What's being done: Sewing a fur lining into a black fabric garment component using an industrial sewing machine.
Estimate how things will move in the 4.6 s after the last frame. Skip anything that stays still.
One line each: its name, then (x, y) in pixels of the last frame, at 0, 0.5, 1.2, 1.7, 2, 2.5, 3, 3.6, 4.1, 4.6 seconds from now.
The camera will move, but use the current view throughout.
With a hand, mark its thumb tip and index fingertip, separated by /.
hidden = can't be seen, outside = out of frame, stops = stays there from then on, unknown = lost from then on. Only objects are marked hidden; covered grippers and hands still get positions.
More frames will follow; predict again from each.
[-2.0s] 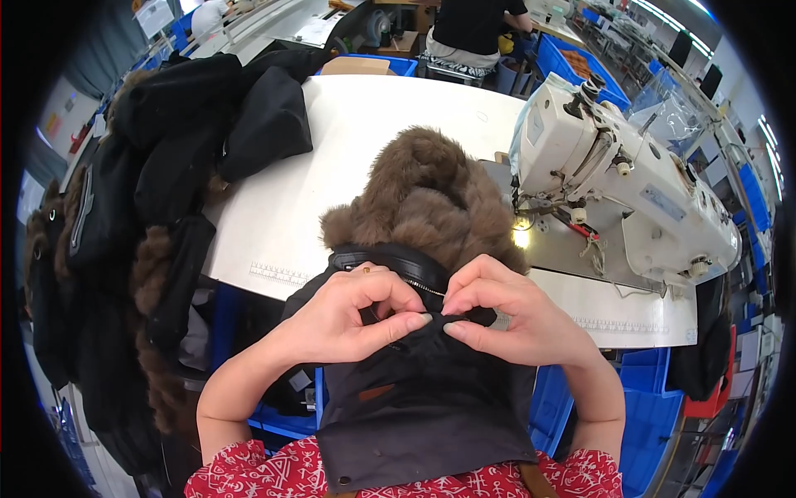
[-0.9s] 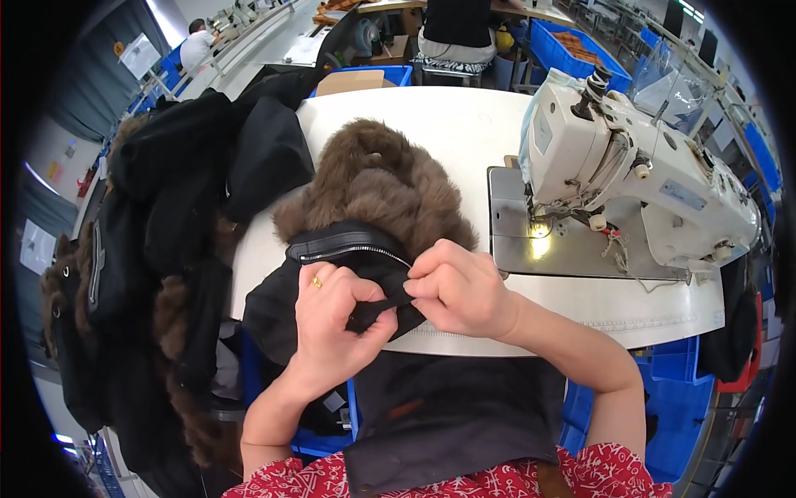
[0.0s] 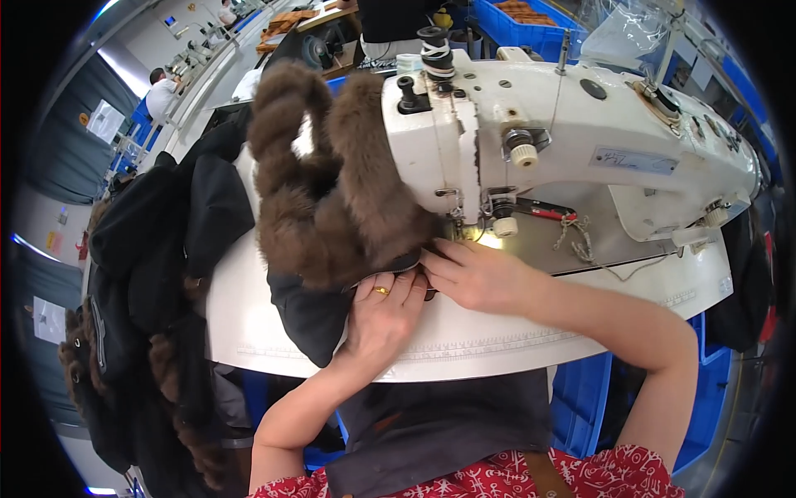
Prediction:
black zippered fabric piece with brown fur: (342, 230) (339, 229) (343, 237) (333, 221) (335, 217) (331, 240) (325, 212) (336, 202) (327, 234) (321, 247)
left hand: (414, 300)/(420, 276) (431, 289)/(432, 265) (446, 290)/(453, 260) (452, 263)/(456, 236) (456, 257)/(459, 230) (466, 296)/(456, 269) (403, 270)/(407, 257) (395, 241)/(413, 233) (424, 283)/(427, 273) (441, 279)/(442, 260)
right hand: (452, 290)/(441, 279) (492, 244)/(477, 234) (454, 246)/(470, 262) (477, 245)/(474, 263) (475, 233)/(476, 254) (466, 280)/(451, 252) (485, 284)/(463, 270) (483, 291)/(468, 280) (486, 290)/(478, 284) (500, 275)/(494, 265)

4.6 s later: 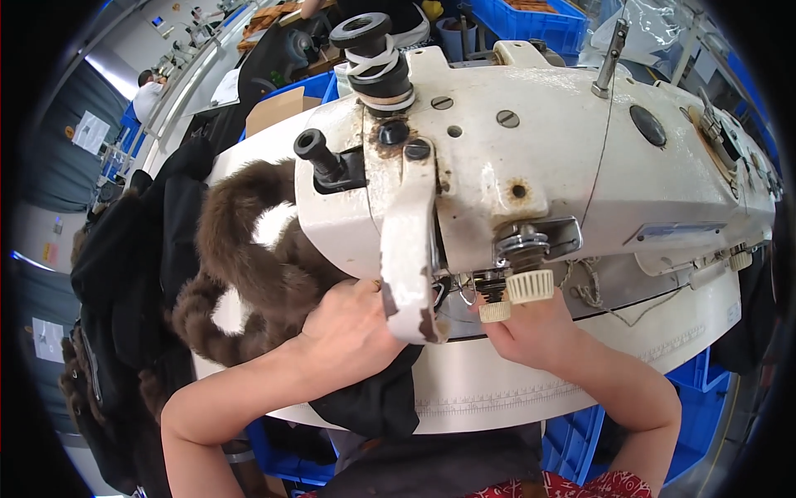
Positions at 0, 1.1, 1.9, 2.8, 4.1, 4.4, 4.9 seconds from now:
black zippered fabric piece with brown fur: (289, 289) (272, 322) (305, 274) (310, 273) (307, 256) stops
left hand: (422, 322)/(424, 299) (409, 294)/(386, 298) (416, 341)/(419, 318) (416, 327)/(420, 301) (407, 313)/(413, 292) (410, 313)/(412, 293) (417, 311)/(410, 290)
right hand: (490, 314)/(484, 305) (461, 337)/(446, 313) (483, 322)/(476, 314) (490, 315)/(479, 318) (483, 310)/(472, 311) (490, 318)/(477, 320) (466, 299)/(444, 281)

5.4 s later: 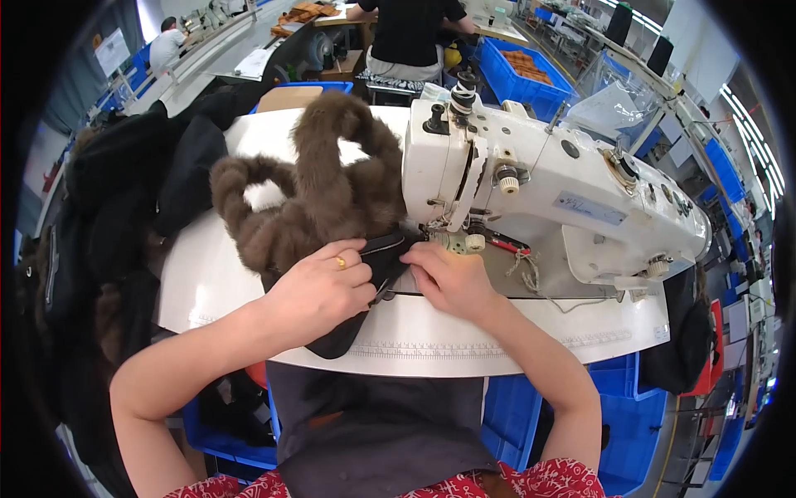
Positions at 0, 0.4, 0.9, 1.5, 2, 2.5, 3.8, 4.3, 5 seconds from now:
black zippered fabric piece with brown fur: (323, 224) (323, 229) (346, 193) (347, 174) (351, 179) (337, 192) (343, 189) stops
left hand: (360, 307)/(364, 300) (343, 386)/(304, 363) (363, 270)/(340, 257) (379, 239)/(374, 220) (355, 220)/(357, 211) (375, 285)/(356, 274) (370, 256)/(358, 238) (384, 262)/(370, 242) (382, 262)/(360, 239)
right hand: (419, 270)/(413, 256) (393, 303)/(399, 274) (392, 285)/(406, 263) (385, 288)/(379, 259) (402, 262)/(406, 239) (400, 260)/(403, 252) (406, 258)/(410, 247) stops

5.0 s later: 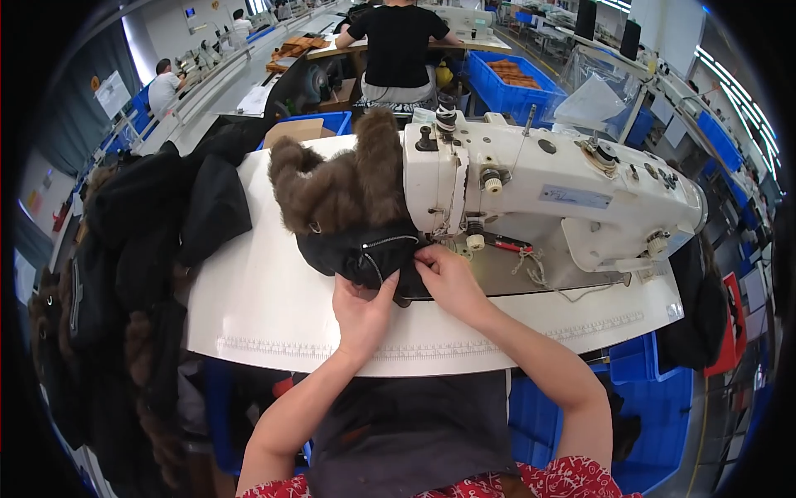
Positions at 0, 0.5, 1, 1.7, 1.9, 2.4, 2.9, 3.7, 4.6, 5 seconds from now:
black zippered fabric piece with brown fur: (354, 212) (354, 215) (349, 219) (336, 219) (314, 219) (310, 218) (323, 228) (320, 220) (333, 214) (336, 222)
left hand: (397, 274)/(374, 255) (390, 275)/(369, 261) (379, 285)/(357, 271) (400, 305)/(410, 276) (396, 304)/(405, 277) (396, 294)/(399, 278) (410, 299)/(413, 276) (401, 300)/(408, 275) (403, 295)/(413, 272) (415, 313)/(425, 283)
right hand: (417, 267)/(417, 259) (427, 283)/(432, 279) (432, 306)/(431, 296) (449, 307)/(438, 293) (449, 313)/(435, 300) (447, 318)/(432, 309) (442, 331)/(427, 314) (442, 338)/(427, 314) (415, 337)/(408, 294) (419, 352)/(419, 327)

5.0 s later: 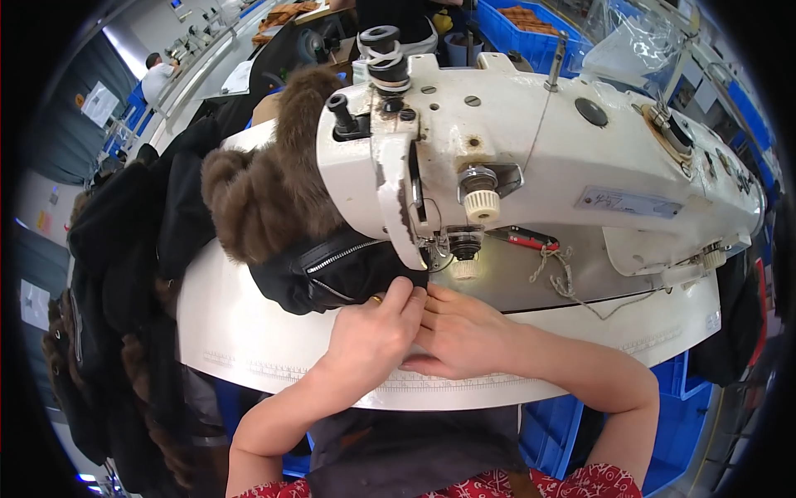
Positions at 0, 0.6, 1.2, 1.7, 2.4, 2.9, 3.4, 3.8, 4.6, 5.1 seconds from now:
black zippered fabric piece with brown fur: (305, 218) (316, 240) (311, 237) (307, 222) (307, 208) (288, 231) (295, 219) (285, 223) (280, 219) (278, 215)
left hand: (405, 324)/(416, 290) (417, 333)/(428, 300) (420, 325)/(433, 292) (417, 307)/(425, 273) (376, 308)/(377, 289) (351, 329)/(348, 323) (355, 326)/(357, 319) (352, 329)/(362, 311) (366, 315)/(363, 310) (361, 306)/(368, 293)
right hand: (411, 367)/(412, 336) (457, 290)/(437, 273) (463, 298)/(459, 294) (466, 295)/(465, 292) (428, 281)/(427, 261) (427, 284)/(427, 271) (406, 303)/(406, 287) (427, 307)/(427, 296) (422, 308)/(427, 301) (410, 300)/(407, 282)

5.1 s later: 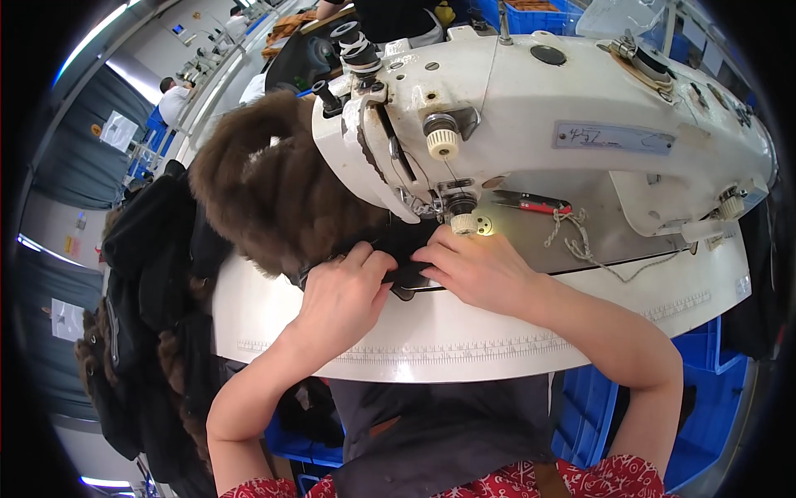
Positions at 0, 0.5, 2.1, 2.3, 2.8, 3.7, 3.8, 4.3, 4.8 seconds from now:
black zippered fabric piece with brown fur: (298, 205) (297, 200) (318, 238) (317, 245) (314, 251) (308, 251) (295, 245) (290, 228) (313, 257)
left hand: (383, 285)/(388, 270) (393, 277)/(382, 270) (440, 326)/(446, 294) (436, 331)/(440, 298) (442, 329)/(444, 300) (439, 314)/(442, 293) (432, 303)/(433, 290) (408, 269)/(404, 266) (453, 327)/(452, 297)
right hand: (430, 276)/(425, 258) (445, 280)/(452, 271) (455, 290)/(449, 276) (463, 289)/(447, 278) (477, 277)/(448, 260) (480, 272)/(464, 255) (478, 265)/(465, 249) (438, 258)/(448, 246) (481, 281)/(457, 271)

